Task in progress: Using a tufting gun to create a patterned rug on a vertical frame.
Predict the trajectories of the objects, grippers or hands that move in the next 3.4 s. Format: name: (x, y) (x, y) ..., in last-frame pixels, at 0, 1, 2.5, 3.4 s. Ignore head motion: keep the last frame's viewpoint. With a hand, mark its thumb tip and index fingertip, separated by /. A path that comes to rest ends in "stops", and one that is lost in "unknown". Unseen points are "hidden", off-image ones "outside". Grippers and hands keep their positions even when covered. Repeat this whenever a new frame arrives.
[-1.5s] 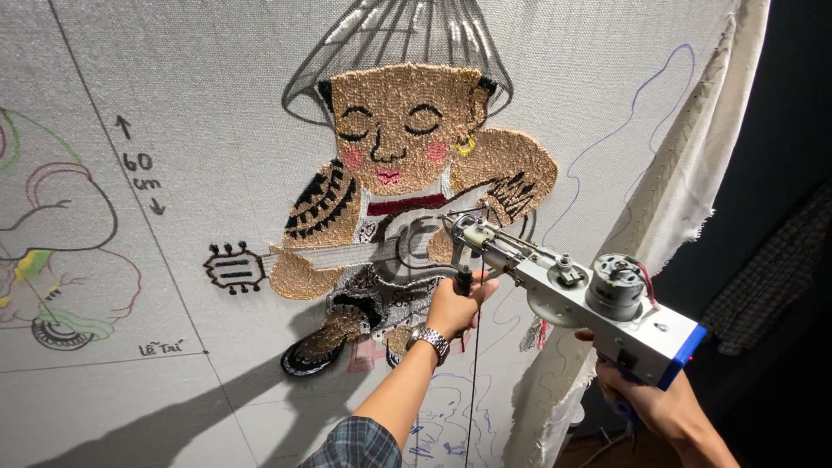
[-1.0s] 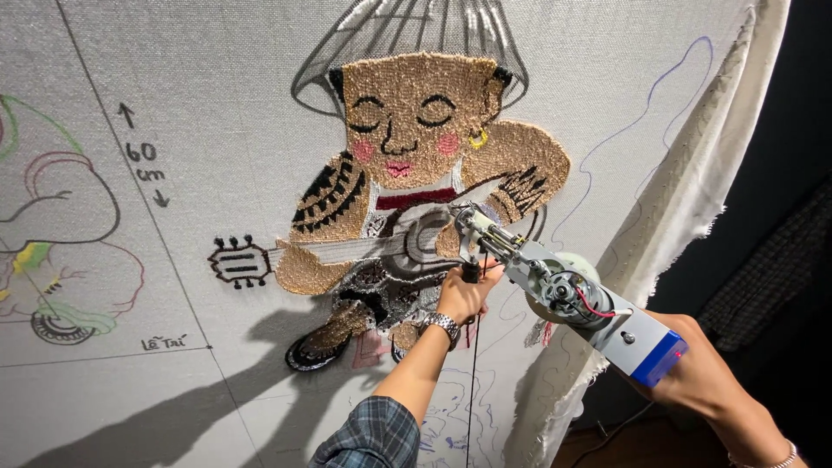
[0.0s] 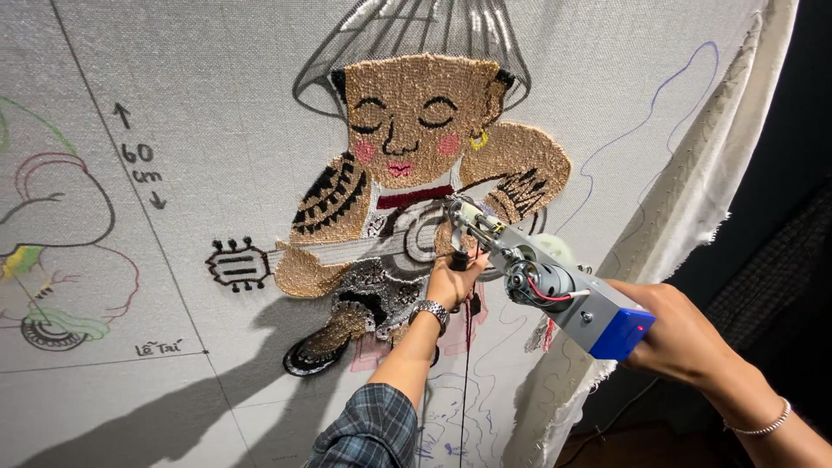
left hand: (487, 261)/(481, 262) (475, 255)/(464, 255) (459, 256)/(444, 259) (458, 254)/(445, 257)
right hand: (599, 336)/(579, 292) (607, 331)/(588, 284) (592, 358)/(582, 315) (600, 351)/(579, 303)

